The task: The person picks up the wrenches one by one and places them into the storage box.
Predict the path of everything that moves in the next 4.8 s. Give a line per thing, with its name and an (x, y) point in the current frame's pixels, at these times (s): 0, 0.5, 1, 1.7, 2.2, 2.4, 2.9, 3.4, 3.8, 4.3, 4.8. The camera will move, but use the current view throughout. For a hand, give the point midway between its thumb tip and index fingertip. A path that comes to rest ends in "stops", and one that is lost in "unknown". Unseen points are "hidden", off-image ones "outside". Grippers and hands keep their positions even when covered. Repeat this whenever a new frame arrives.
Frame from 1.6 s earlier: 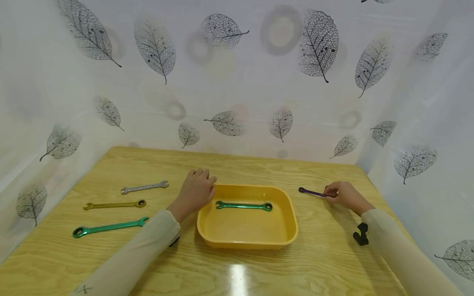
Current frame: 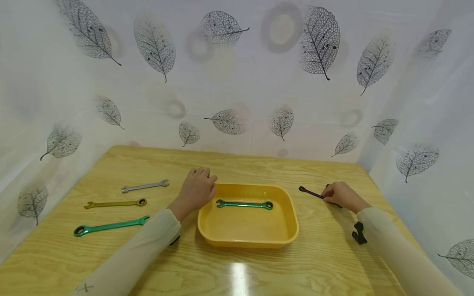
small purple wrench: (321, 197) (320, 196) (320, 194) (320, 188) (317, 179) (310, 177) (288, 179) (266, 183) (250, 189) (236, 198) (230, 204)
right hand: (322, 199) (323, 199) (326, 199) (327, 192) (325, 183) (319, 181) (296, 182) (274, 184) (258, 191) (246, 198) (238, 203)

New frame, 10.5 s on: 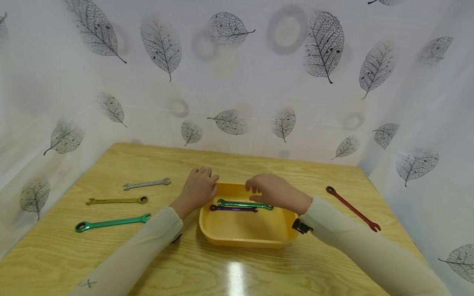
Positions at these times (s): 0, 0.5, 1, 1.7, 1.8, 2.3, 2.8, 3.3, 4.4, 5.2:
right hand: (248, 197) (264, 192) (287, 187) (316, 183) (320, 182) (334, 183) (347, 190) (351, 196) (361, 209) (359, 213)

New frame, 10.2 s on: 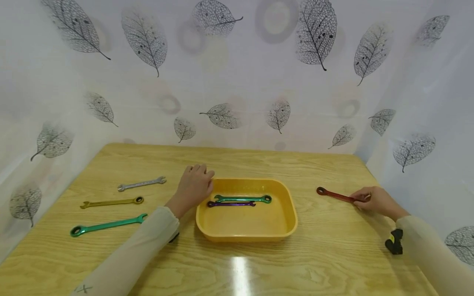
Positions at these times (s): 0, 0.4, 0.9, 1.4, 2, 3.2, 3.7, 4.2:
red wrench: (344, 197) (344, 194) (341, 193) (337, 188) (330, 176) (293, 175) (275, 177) (262, 182)
right hand: (353, 202) (355, 199) (351, 198) (348, 193) (341, 182) (305, 180) (289, 181) (276, 185)

